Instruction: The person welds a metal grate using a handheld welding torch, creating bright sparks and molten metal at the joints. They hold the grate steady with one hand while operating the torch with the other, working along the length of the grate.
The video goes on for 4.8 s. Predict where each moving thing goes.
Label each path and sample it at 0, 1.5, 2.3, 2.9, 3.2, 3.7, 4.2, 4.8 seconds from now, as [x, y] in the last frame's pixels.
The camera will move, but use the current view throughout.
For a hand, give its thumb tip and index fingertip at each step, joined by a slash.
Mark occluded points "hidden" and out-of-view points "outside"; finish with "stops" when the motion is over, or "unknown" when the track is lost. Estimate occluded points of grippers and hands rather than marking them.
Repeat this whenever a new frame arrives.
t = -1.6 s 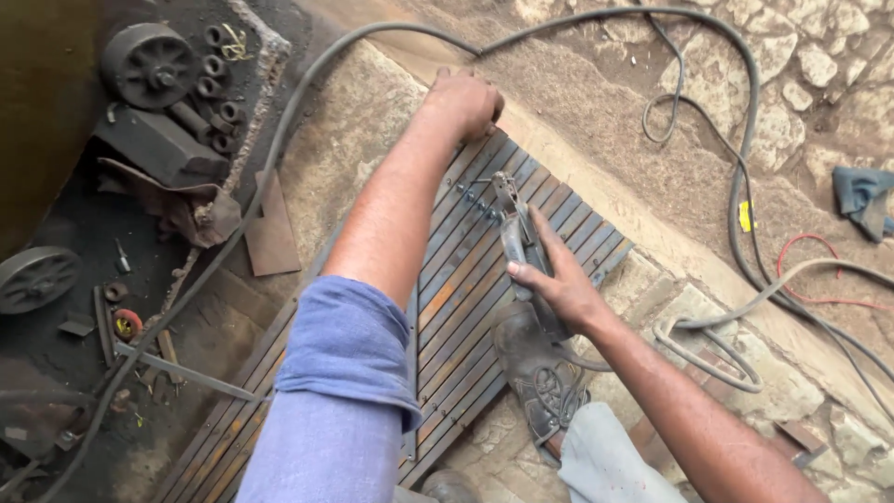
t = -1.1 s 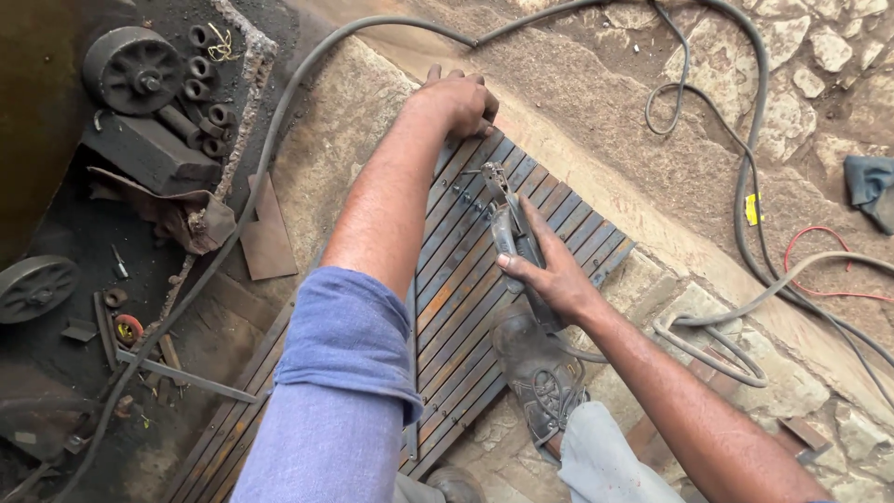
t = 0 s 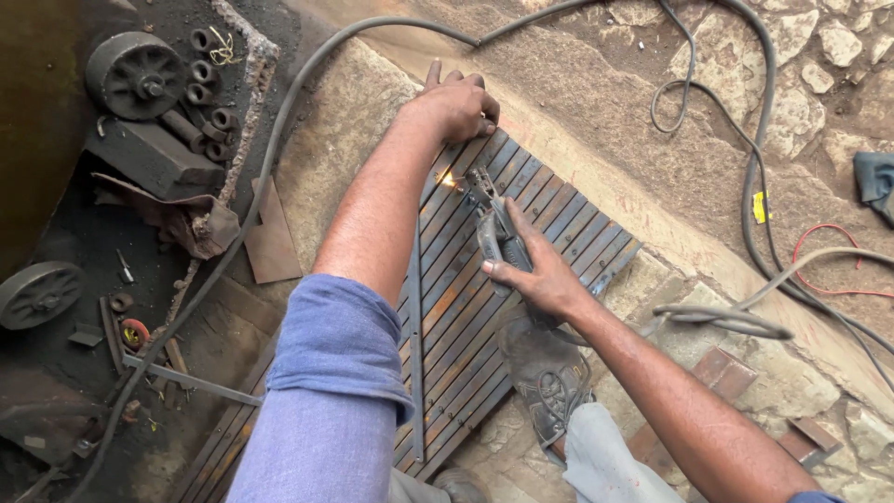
handheld welding torch (electrode holder): [506, 246] [502, 245] [568, 253] [542, 249] [528, 254] [511, 241] [499, 239] [497, 241]
short welding rod stub: [462, 179] hidden [537, 163] [499, 163] [476, 176] [461, 170] [448, 175] [454, 173]
left hand: [491, 134]/[496, 123] [482, 134]/[492, 127] [488, 127]/[507, 94] [443, 97]/[445, 68] [468, 106]/[474, 108] [473, 127]/[484, 122] stops
right hand: [484, 270]/[513, 200] [482, 267]/[504, 195] [572, 251]/[581, 201] [534, 258]/[555, 195] [515, 268]/[533, 199] [497, 263]/[518, 193] [487, 266]/[507, 195] [481, 271]/[500, 193]

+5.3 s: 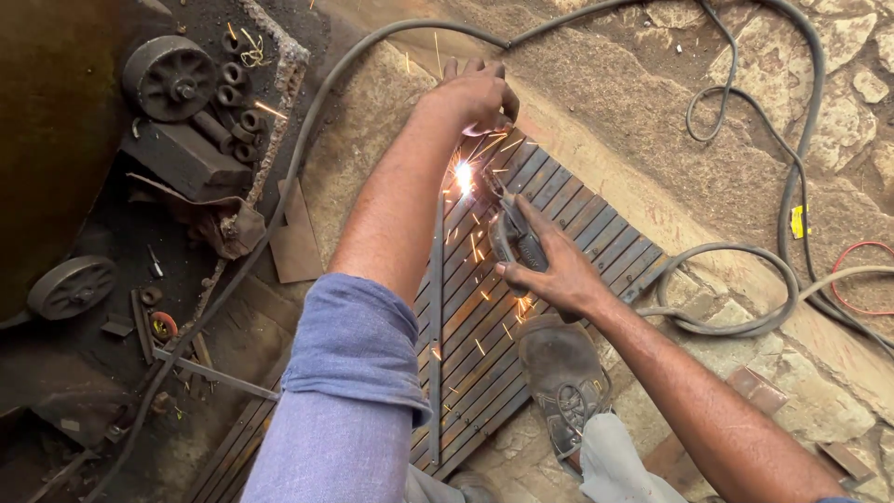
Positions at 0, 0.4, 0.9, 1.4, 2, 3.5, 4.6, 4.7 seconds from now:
handheld welding torch (electrode holder): [518, 243] [533, 239] [545, 252] [522, 236] [509, 222] [514, 229] stops
short welding rod stub: [483, 172] [487, 170] [501, 175] [474, 168] hidden hidden hidden hidden
left hand: [504, 134]/[512, 127] [505, 133]/[511, 117] [497, 116]/[495, 106] [499, 122]/[500, 116] [502, 123]/[505, 114] [501, 124]/[503, 114] [482, 103]/[495, 92] [470, 84]/[479, 58]
right hand: [501, 274]/[524, 198] [523, 270]/[544, 198] [539, 270]/[557, 207] [508, 263]/[531, 190] [493, 250]/[517, 180] [503, 259]/[521, 186] [499, 251]/[519, 175] [505, 253]/[527, 185]

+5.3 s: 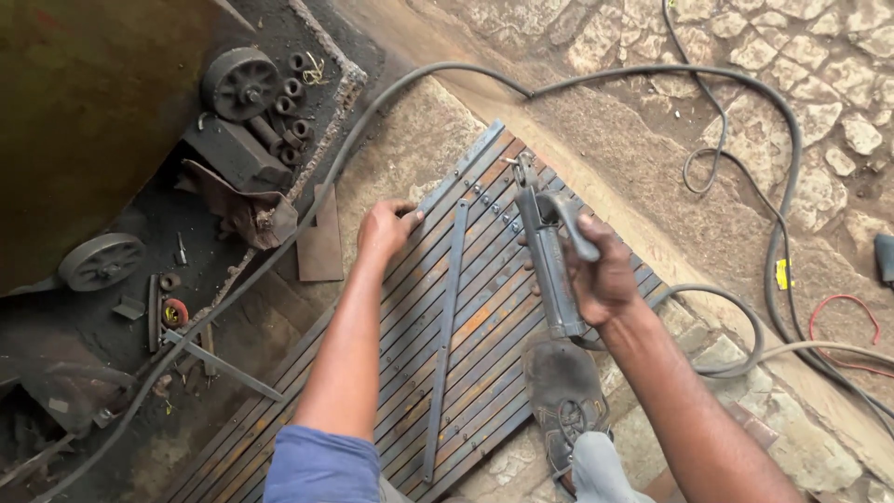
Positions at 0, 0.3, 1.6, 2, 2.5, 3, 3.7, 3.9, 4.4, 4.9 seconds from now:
handheld welding torch (electrode holder): [549, 251] [548, 232] [506, 202] [506, 203] [505, 204] [524, 204] [517, 211] [525, 207] [527, 224] [519, 218]
short welding rod stub: [511, 161] [513, 147] hidden hidden hidden [479, 153] hidden hidden hidden hidden
left hand: [422, 217]/[414, 210] [423, 216]/[414, 210] [421, 214]/[416, 211] [424, 213]/[415, 207] [423, 213]/[416, 207] [425, 212]/[417, 207] [431, 221]/[417, 208] [431, 220]/[416, 205] [493, 132]/[503, 113] [509, 144]/[514, 141]
right hand: [582, 219]/[544, 207] [556, 211]/[553, 181] [484, 223]/[501, 172] [487, 225]/[505, 176] [481, 226]/[501, 178] [511, 211]/[531, 172] [502, 229]/[523, 186] [515, 223]/[535, 184] [514, 241]/[532, 198] [503, 234]/[520, 194]

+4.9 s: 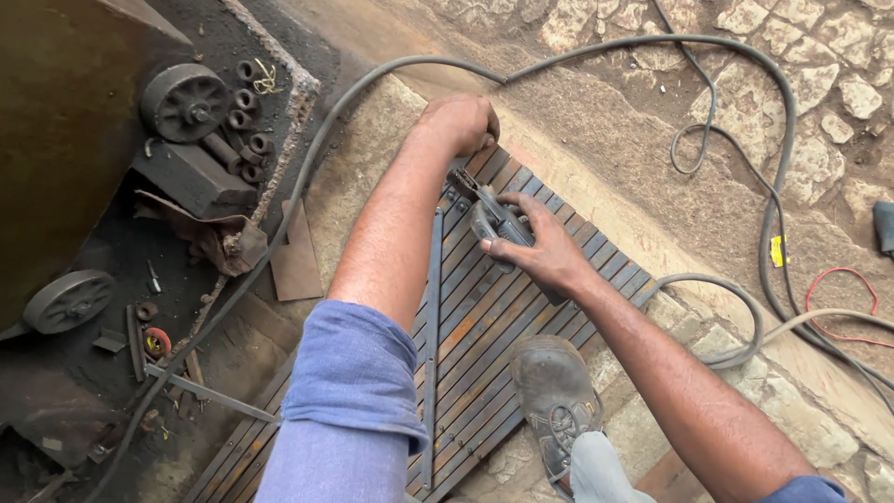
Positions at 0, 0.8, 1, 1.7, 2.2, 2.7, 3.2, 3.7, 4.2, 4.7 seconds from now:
handheld welding torch (electrode holder): [500, 228] [502, 226] [503, 225] [499, 224] [497, 227] [491, 229] [491, 232] [535, 250] [607, 266] [649, 286]
left hand: [486, 145]/[492, 140] [491, 150]/[490, 142] [479, 140]/[474, 137] [473, 142]/[482, 136] [470, 145]/[494, 132] [476, 148]/[493, 141] [481, 151]/[492, 142] [487, 147]/[494, 136] [481, 126]/[476, 75] [398, 264]/[367, 244]
right hand: [483, 248]/[501, 200] [488, 250]/[503, 201] [488, 249]/[503, 201] [485, 248]/[502, 201] [482, 254]/[497, 199] [473, 262]/[493, 197] [476, 270]/[491, 198] [521, 279]/[541, 225] [616, 266]/[632, 223] [687, 279]/[674, 242]

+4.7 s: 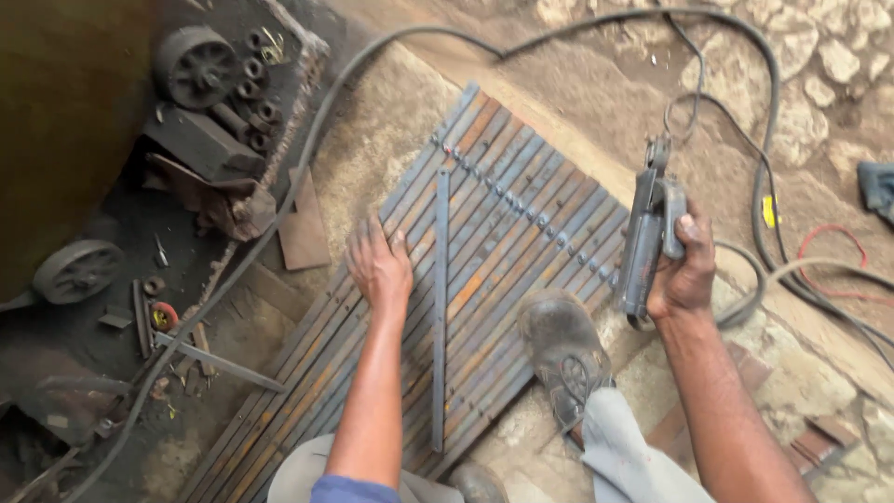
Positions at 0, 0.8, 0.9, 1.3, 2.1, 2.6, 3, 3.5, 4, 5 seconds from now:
handheld welding torch (electrode holder): [648, 232] [737, 303] [746, 316] [810, 417] outside outside [743, 349] [734, 374] [649, 334] [557, 342]
left hand: [401, 233]/[371, 213] [416, 242]/[372, 211] [418, 245]/[375, 219] [516, 338]/[482, 308] outside outside outside/[3, 486] unknown
right hand: [684, 219]/[669, 191] [810, 325]/[771, 273] [829, 342]/[784, 287] outside/[852, 385] outside outside outside/[778, 266] [771, 445]/[834, 383] [760, 360]/[665, 292] [632, 364]/[600, 306]

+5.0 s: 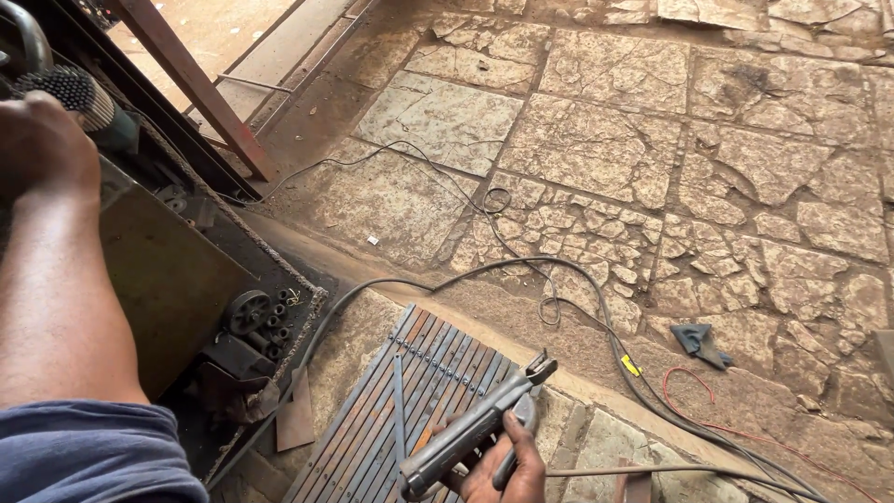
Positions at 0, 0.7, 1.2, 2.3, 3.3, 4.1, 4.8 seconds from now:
handheld welding torch (electrode holder): [478, 423] [477, 458] [531, 478] outside outside outside outside
left hand: [68, 115]/[57, 124] [47, 131]/[40, 127] unknown
right hand: [513, 413]/[503, 404] [508, 455]/[477, 438] [568, 496]/[510, 457] outside/[623, 491] outside outside outside

